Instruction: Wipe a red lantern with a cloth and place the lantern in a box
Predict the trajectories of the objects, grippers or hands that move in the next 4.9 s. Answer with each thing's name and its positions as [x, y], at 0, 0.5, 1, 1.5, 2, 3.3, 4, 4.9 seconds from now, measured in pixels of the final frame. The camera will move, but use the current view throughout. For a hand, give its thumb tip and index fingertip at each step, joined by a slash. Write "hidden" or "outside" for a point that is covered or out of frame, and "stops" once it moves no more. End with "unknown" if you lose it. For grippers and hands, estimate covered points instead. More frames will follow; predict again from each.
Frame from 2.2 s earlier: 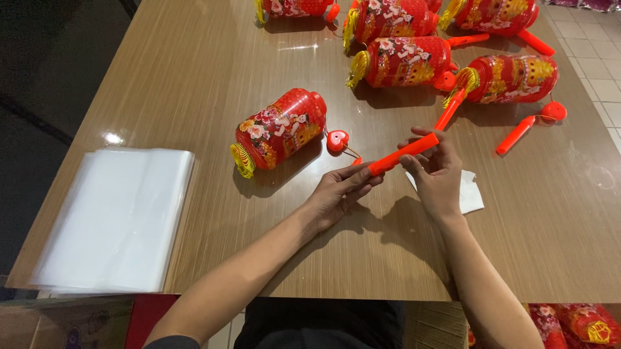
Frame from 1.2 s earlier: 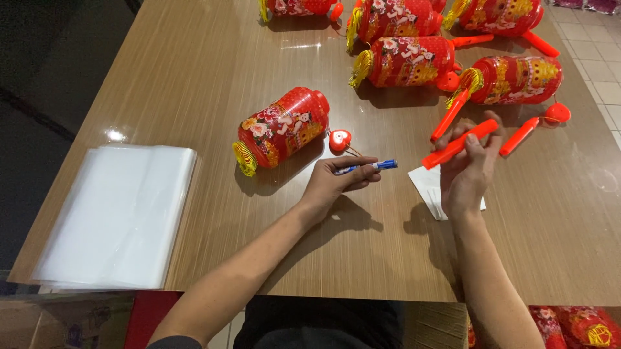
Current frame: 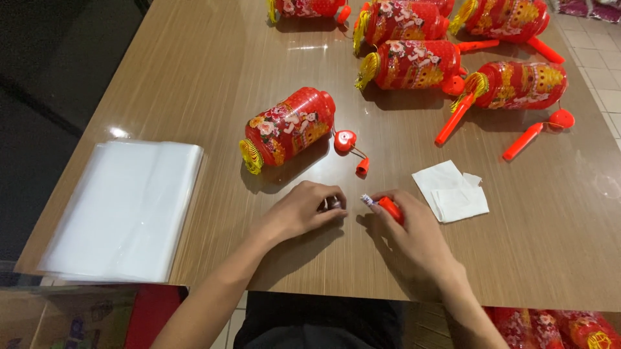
orange-red lantern handle tube: [391, 209] [383, 218] [385, 222] [403, 190] [410, 148] [391, 163] stops
blue and white AA battery: [334, 204] [353, 215] stops
blue and white AA battery: [369, 202] [363, 212] stops
left hand: [343, 212]/[345, 205] [365, 216]/[347, 191] [358, 215]/[353, 203] [344, 187]/[363, 159] [366, 169]/[369, 157] [362, 145]/[346, 143] [359, 146]/[342, 142] [364, 148]/[341, 132]
right hand: [370, 212]/[369, 202] [367, 214]/[370, 207] [364, 222]/[367, 211] [404, 175]/[407, 160] [432, 135]/[431, 143] [401, 176]/[413, 175] [395, 172]/[408, 156] [392, 171]/[410, 164]

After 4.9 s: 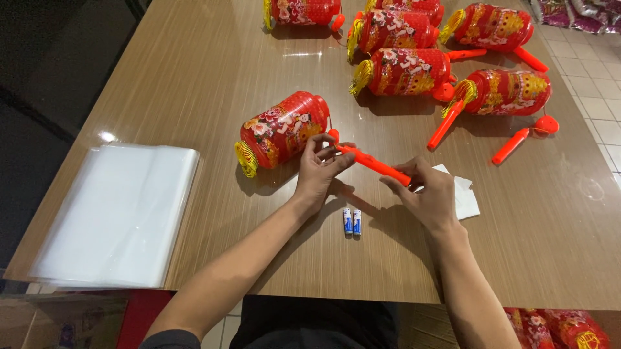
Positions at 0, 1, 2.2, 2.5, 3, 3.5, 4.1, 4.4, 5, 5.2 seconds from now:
clear plastic bag: [119, 215] [119, 215] [119, 215] [119, 215] [119, 215] [119, 215] [119, 215] [134, 177] [146, 224] [149, 226]
left hand: [356, 156]/[333, 139] [359, 160]/[348, 140] [357, 161]/[348, 143] [358, 161]/[346, 141] [357, 162]/[346, 140] [362, 186]/[351, 144] [129, 189]/[92, 164] [140, 192]/[109, 158] [185, 263]/[120, 241] [130, 230]/[129, 222]
right hand: [383, 179]/[400, 172] [380, 183]/[393, 169] [387, 177]/[393, 182] [381, 183]/[392, 171] [382, 180]/[390, 177] [392, 169]/[397, 171] [382, 167]/[405, 154] [294, 181]/[310, 171] [178, 183]/[221, 166] [160, 221]/[202, 181]

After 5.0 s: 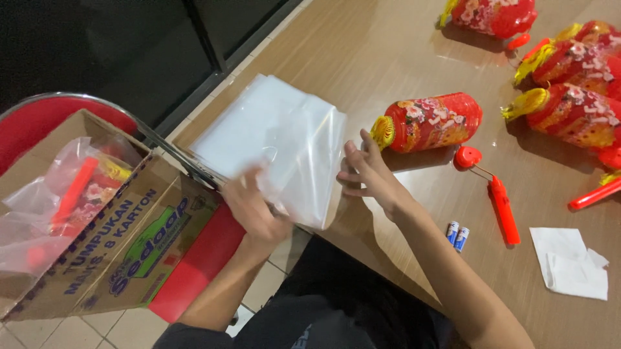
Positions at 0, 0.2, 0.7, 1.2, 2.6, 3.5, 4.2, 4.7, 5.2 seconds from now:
red lantern with yellow tassel: [431, 122] [431, 122] [431, 122] [431, 122] [431, 122] [431, 122] [431, 122] [459, 122] [579, 149]
orange-red lantern handle tube: [505, 213] [505, 213] [505, 213] [505, 213] [505, 213] [505, 213] [505, 213] [505, 213] [544, 247]
clear plastic bag: [296, 160] [288, 163] [290, 165] [292, 163] [381, 200] [454, 244] [402, 194] [397, 183] [382, 189]
left hand: [307, 209]/[263, 166] [274, 160]/[274, 153] [274, 180]/[255, 172] [313, 202]/[286, 169] [283, 156]/[296, 126] [503, 210]/[509, 162] [421, 137]/[415, 124] [428, 146]/[457, 110] [455, 156]/[462, 130]
right hand: [347, 134]/[361, 136] [313, 163]/[339, 143] [327, 202]/[329, 166] [319, 191]/[326, 168] [442, 202]/[417, 165] [547, 245]/[530, 228] [523, 135]/[517, 113] [468, 161]/[493, 97] [539, 193]/outside

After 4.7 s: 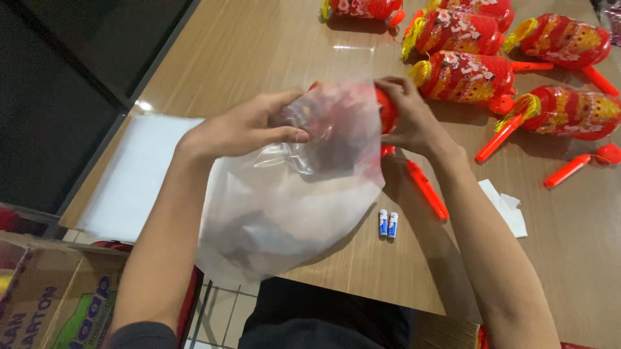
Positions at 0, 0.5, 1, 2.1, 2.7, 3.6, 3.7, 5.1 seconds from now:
red lantern with yellow tassel: [347, 112] [437, 113] [445, 123] [390, 140] [400, 137] [368, 128] [366, 128] [392, 113]
orange-red lantern handle tube: [428, 191] [421, 211] [417, 208] [415, 212] [430, 217] [422, 206] [422, 206] [437, 154]
clear plastic bag: [291, 189] [307, 190] [293, 173] [331, 136] [361, 160] [329, 146] [327, 146] [354, 135]
left hand: [305, 148]/[324, 107] [362, 141]/[361, 116] [367, 152]/[364, 145] [416, 152]/[424, 138] [401, 153]/[412, 74] [375, 159]/[395, 101] [377, 157]/[396, 99] [400, 151]/[421, 77]
right hand: [370, 144]/[373, 81] [432, 159]/[481, 96] [446, 165]/[491, 112] [398, 168]/[437, 117] [418, 173]/[470, 121] [464, 138]/[487, 102] [442, 161]/[447, 140] [472, 139]/[478, 136]

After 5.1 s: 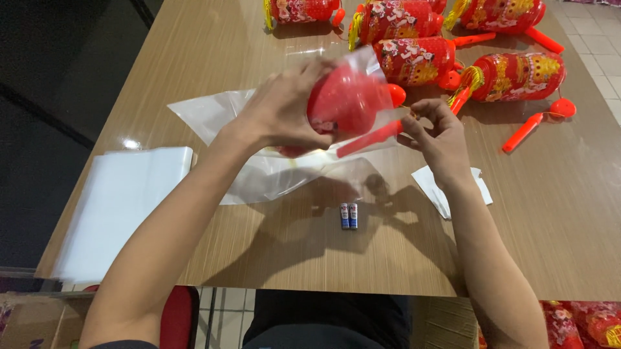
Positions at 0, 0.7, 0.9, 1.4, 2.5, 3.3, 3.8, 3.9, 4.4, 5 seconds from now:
red lantern with yellow tassel: [335, 107] [294, 46] [300, 48] [315, 114] [347, 102] [340, 124] [337, 116] [336, 121] [335, 129] [337, 139]
orange-red lantern handle tube: [372, 139] [354, 107] [364, 102] [350, 148] [389, 129] [380, 146] [378, 146] [379, 152] [373, 165] [392, 163]
clear plastic bag: [286, 136] [316, 95] [318, 83] [314, 81] [345, 77] [348, 89] [344, 81] [346, 82] [347, 88] [356, 96]
left hand: [334, 142]/[336, 69] [315, 77]/outside [314, 68]/outside [299, 50]/outside [299, 66]/[289, 70] [340, 100]/[329, 55] [294, 69]/[307, 70] [299, 70]/[310, 75] [312, 54]/[310, 64] [341, 121]/[334, 80]
right hand: [404, 118]/[412, 114] [391, 84]/[415, 20] [392, 31]/[398, 10] outside outside/[479, 11] [386, 59]/[384, 47] [419, 61]/[413, 44] [424, 64]/[415, 51] [398, 73]/[395, 61] [374, 67]/[373, 54]

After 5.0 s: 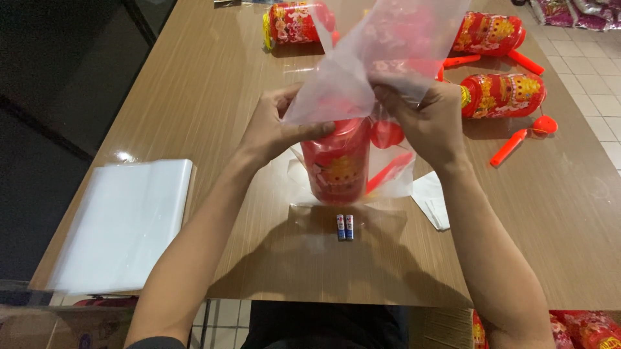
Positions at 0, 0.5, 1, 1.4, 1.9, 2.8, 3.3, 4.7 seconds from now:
red lantern with yellow tassel: [337, 150] [340, 155] [345, 150] [348, 172] [334, 144] [363, 115] [350, 125] [151, 63]
orange-red lantern handle tube: [388, 173] [386, 177] [392, 173] [400, 197] [365, 187] [398, 149] hidden hidden
clear plastic bag: [354, 111] [348, 115] [358, 137] [364, 149] [341, 139] [367, 111] [357, 117] [155, 71]
left hand: [340, 134]/[334, 97] [325, 114]/[327, 90] [303, 102]/[334, 96] [292, 105]/[330, 98] [289, 95]/[305, 109] [319, 133]/[305, 44] [350, 136]/[345, 114] [152, 95]/[31, 44]
right hand: [370, 86]/[369, 74] [394, 100]/[389, 78] [411, 113]/[413, 107] [414, 115]/[410, 109] [435, 111]/[401, 122] [414, 95]/[417, 108] [420, 97]/[406, 82] unknown

